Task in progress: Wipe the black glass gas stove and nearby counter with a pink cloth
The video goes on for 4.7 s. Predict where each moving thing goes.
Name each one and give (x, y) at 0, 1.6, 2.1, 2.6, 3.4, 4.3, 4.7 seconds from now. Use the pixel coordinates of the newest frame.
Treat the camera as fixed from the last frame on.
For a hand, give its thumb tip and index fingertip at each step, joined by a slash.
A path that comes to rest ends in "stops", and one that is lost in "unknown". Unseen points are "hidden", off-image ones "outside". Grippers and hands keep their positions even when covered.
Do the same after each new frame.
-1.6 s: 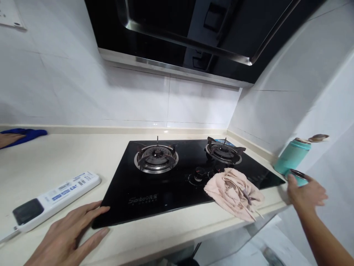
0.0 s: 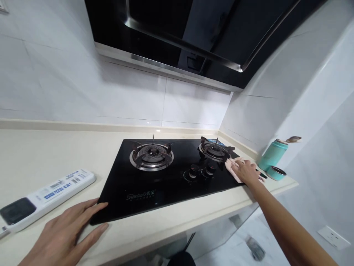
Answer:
pink cloth: (237, 168) (201, 199) (197, 199) (192, 198) (234, 175) (197, 162) (183, 158)
right hand: (234, 165)/(235, 162) (191, 204)/(194, 193) unknown

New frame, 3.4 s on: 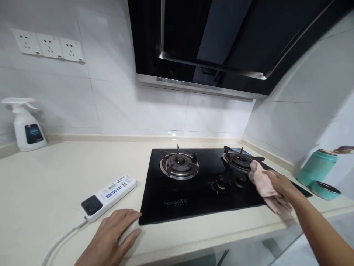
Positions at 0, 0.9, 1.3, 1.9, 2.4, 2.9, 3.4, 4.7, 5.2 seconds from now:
pink cloth: (267, 186) (222, 170) (207, 165) (205, 174) (190, 195) (150, 213) (202, 190) (227, 215) (166, 215)

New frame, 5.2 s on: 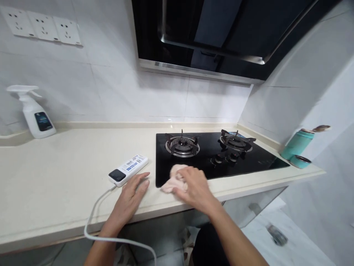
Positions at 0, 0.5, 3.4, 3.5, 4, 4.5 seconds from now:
pink cloth: (177, 180) (158, 199) (234, 178) (224, 181) (178, 200) (242, 173)
right hand: (175, 191)/(177, 179) (158, 216)/(161, 193) (230, 174)/(239, 168) (219, 178)/(226, 170) (177, 200)/(173, 183) (242, 161)/(241, 157)

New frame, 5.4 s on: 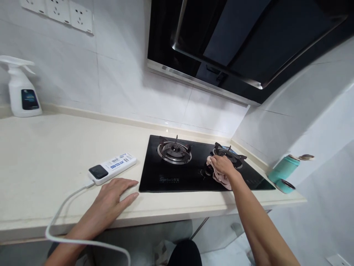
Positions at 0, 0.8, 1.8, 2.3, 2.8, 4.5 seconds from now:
pink cloth: (220, 171) (225, 193) (223, 188) (245, 192) hidden (207, 187)
left hand: (137, 194)/(136, 185) (137, 196)/(137, 186) (136, 196)/(136, 186) (137, 196)/(136, 186) (136, 196)/(136, 185) (133, 202)/(138, 196)
right hand: (212, 159)/(211, 162) (227, 185)/(229, 180) (217, 173)/(217, 176) (249, 174)/(246, 173) unknown

